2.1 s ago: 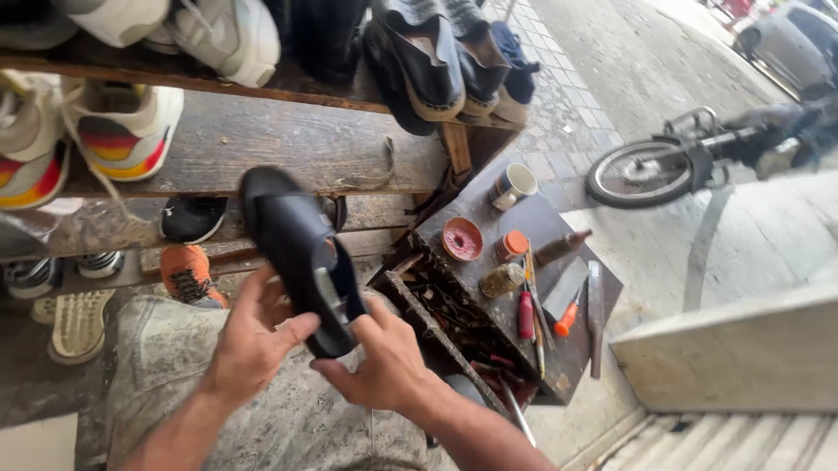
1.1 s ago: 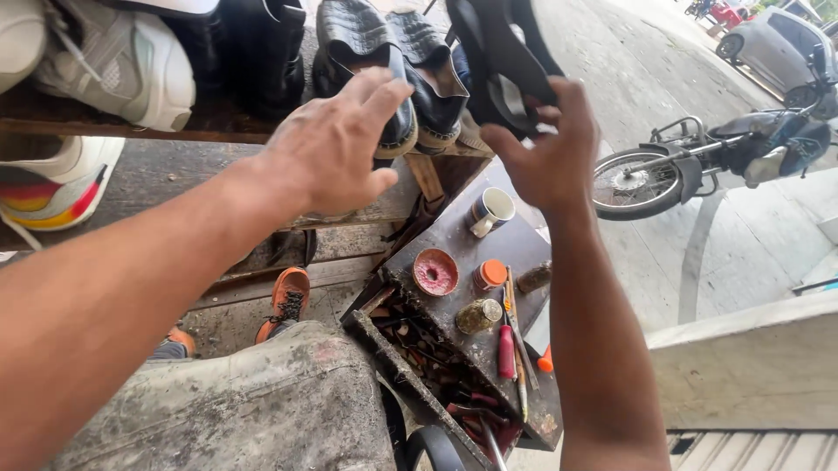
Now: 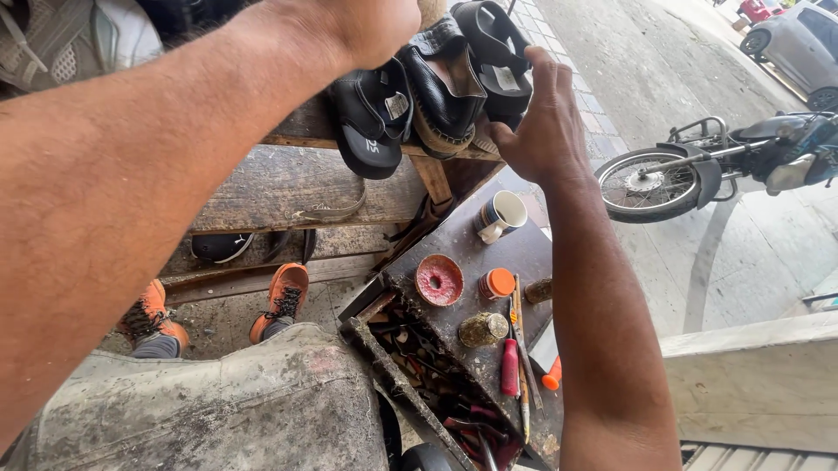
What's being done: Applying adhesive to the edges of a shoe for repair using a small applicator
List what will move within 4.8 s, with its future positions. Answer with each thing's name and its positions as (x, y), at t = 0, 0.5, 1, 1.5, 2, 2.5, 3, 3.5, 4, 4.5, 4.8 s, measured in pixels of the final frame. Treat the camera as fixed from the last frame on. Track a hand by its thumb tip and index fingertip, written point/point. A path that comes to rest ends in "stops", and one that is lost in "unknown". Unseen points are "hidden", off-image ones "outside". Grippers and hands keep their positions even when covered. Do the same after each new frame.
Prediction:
black loafer with rope sole: (429, 10) (399, 93) (371, 73) (371, 73) (371, 73) (371, 73) (371, 73) hidden hidden hidden hidden
black laceless sneaker: hidden hidden hidden outside outside outside (191, 431) outside outside outside outside
left hand: (385, 63)/(374, 62) (361, 100)/(384, 84) (279, 148)/(281, 90) (71, 422)/(97, 356) outside outside (164, 456)/(154, 430) outside/(131, 407) (239, 403)/(211, 389) (310, 402)/(277, 383) (307, 371)/(299, 372)
right hand: (490, 131)/(526, 50) (487, 138)/(525, 50) (527, 128)/(581, 71) (389, 70)/outside outside outside outside outside/(252, 420) outside/(279, 396) (305, 373)/(306, 359) (329, 350)/(333, 337)

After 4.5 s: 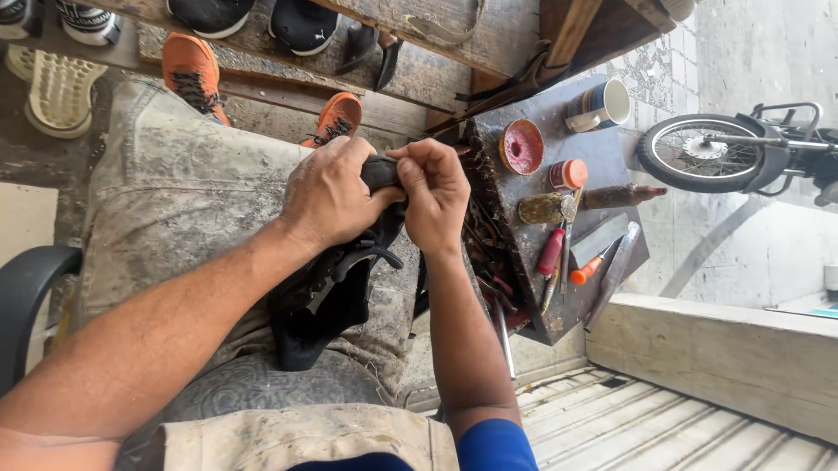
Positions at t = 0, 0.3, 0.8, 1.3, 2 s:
black laceless sneaker: (338, 266) (348, 260) (349, 262) (365, 259) (348, 249)
left hand: (396, 191)/(368, 163) (404, 160)/(384, 165) (398, 176)/(382, 163) (367, 245)/(358, 232) (348, 230)/(335, 211)
right hand: (403, 160)/(409, 146) (420, 153)/(426, 142) (418, 160)/(417, 153) (426, 170)/(428, 160) (412, 183)/(419, 160)

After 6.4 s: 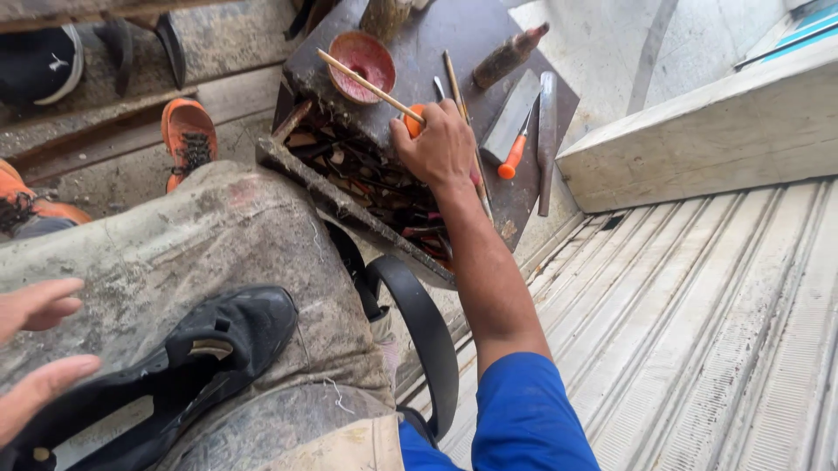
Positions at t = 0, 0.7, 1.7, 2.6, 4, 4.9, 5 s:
black laceless sneaker: (157, 386) (157, 386) (157, 386) (157, 386) (157, 386) (137, 396) (135, 380)
thin wooden applicator brush: (373, 89) (310, 374) (428, 93) (535, 199) (490, 126) (480, 258) (464, 266)
small white adhesive jar: (409, 128) (270, 310) (394, 171) (403, 150) (401, 140) stops
orange jar lid: (415, 119) (288, 306) (442, 137) (433, 150) stops
right hand: (394, 121)/(416, 126) (289, 366)/(318, 319) (423, 143)/(459, 153) (493, 182)/(479, 182) (454, 122)/(458, 121) (448, 252)/(454, 245) (414, 264)/(428, 255)

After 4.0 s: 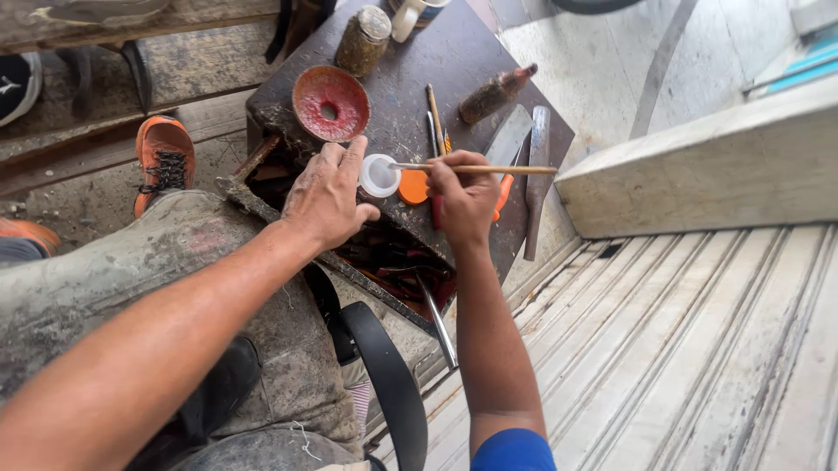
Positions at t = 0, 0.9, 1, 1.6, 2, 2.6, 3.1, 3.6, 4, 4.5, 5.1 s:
black laceless sneaker: (209, 399) outside outside (104, 447) (117, 440) (122, 440) (125, 436) (126, 439) (117, 437) (130, 363) hidden
thin wooden applicator brush: (474, 169) (449, 324) (431, 333) (361, 321) (351, 316) (319, 347) (324, 354) (323, 340) (321, 335) (465, 206) (436, 201)
left hand: (373, 205)/(363, 139) (197, 375)/(178, 333) (207, 347)/(182, 313) (240, 299)/(221, 294) (242, 295)/(225, 289) (241, 295)/(223, 288) (241, 293)/(224, 287) (242, 296)/(223, 291) (233, 298)/(216, 292) (267, 234)/(263, 193) (382, 193)/(387, 160)
right hand: (436, 162)/(439, 161) (415, 314)/(422, 306) (377, 323)/(392, 315) (291, 309)/(306, 307) (280, 305)/(294, 303) (255, 315)/(261, 321) (262, 314)/(266, 325) (257, 306)/(262, 316) (262, 321)/(263, 332) (425, 192)/(418, 190) (396, 175)/(396, 177)

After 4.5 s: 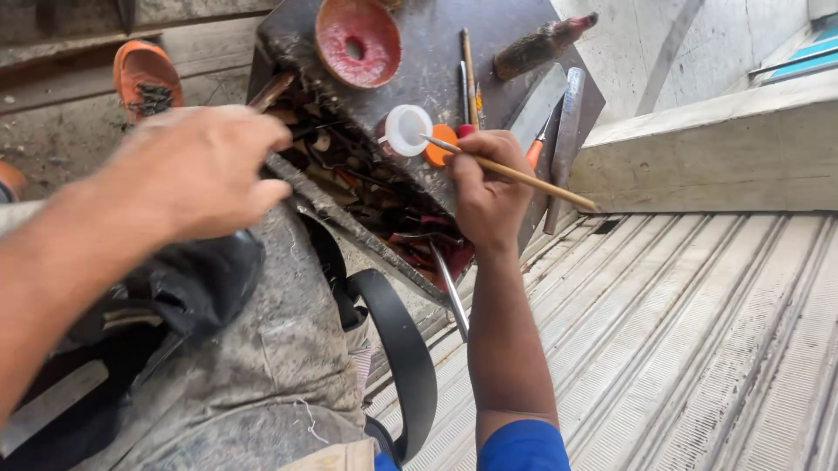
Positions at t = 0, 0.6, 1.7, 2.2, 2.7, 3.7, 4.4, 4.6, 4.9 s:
black laceless sneaker: (131, 334) hidden hidden hidden (87, 380) (141, 370) (137, 373) (137, 375) (130, 378)
thin wooden applicator brush: (511, 173) (474, 165) (487, 176) (503, 157) (466, 252) (332, 271) (326, 289) (319, 275) (315, 308)
small white adhesive jar: (405, 132) (410, 133) (418, 146) (417, 124) (410, 127) stops
left hand: (284, 192)/(277, 144) (408, 153)/(418, 114) (412, 156)/(437, 129) (386, 150)/(426, 74) (226, 233)/(189, 210) (249, 252)/(224, 224) (246, 252)/(218, 224) (244, 250)/(216, 222) (241, 257)/(215, 226)
right hand: (465, 154)/(459, 151) (431, 132)/(432, 135) (441, 157)/(448, 156) (486, 145)/(492, 148) (448, 240)/(435, 244) (263, 257)/(280, 262) (257, 266)/(268, 276) (247, 256)/(261, 263) (257, 275)/(266, 285)

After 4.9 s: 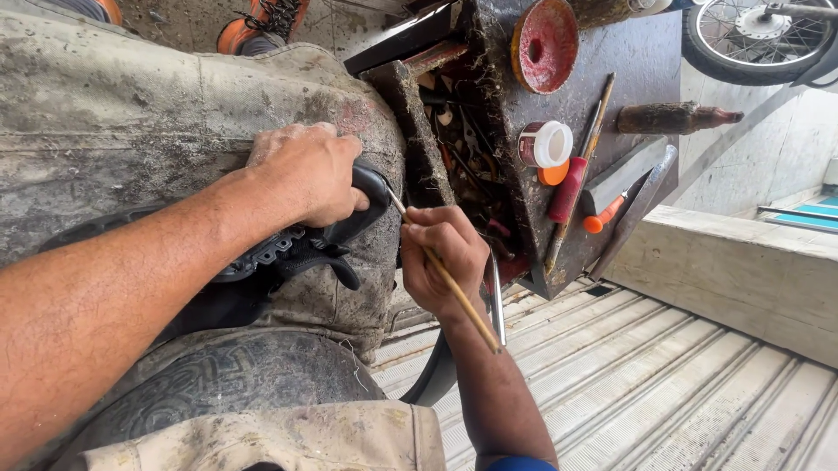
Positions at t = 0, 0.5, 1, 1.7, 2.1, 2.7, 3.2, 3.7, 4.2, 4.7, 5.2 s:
black laceless sneaker: (253, 266) (254, 265) (254, 264) (254, 263) (254, 262) (256, 263) (255, 262) (256, 262) (255, 263) (253, 263) (231, 321)
thin wooden applicator brush: (444, 272) (457, 274) (462, 233) (470, 289) (453, 263) (452, 272) (442, 291) (428, 286) (459, 236) (451, 254) (494, 254)
left hand: (367, 196)/(349, 158) (369, 198)/(350, 158) (367, 194)/(350, 158) (369, 199)/(352, 160) (368, 197)/(352, 160) (367, 199)/(352, 161) (367, 199)/(352, 161) (369, 201)/(350, 157) (367, 199)/(349, 158) (365, 202)/(349, 161) (393, 271)/(368, 231)
right hand: (404, 223)/(408, 234) (411, 224)/(419, 237) (407, 199)/(417, 209) (419, 240)/(423, 255) (408, 217)/(415, 230) (412, 226)/(417, 241) (414, 241)/(407, 258) (402, 239)/(395, 258) (411, 203)/(409, 226) (409, 215)/(407, 234) (449, 262)/(433, 243)

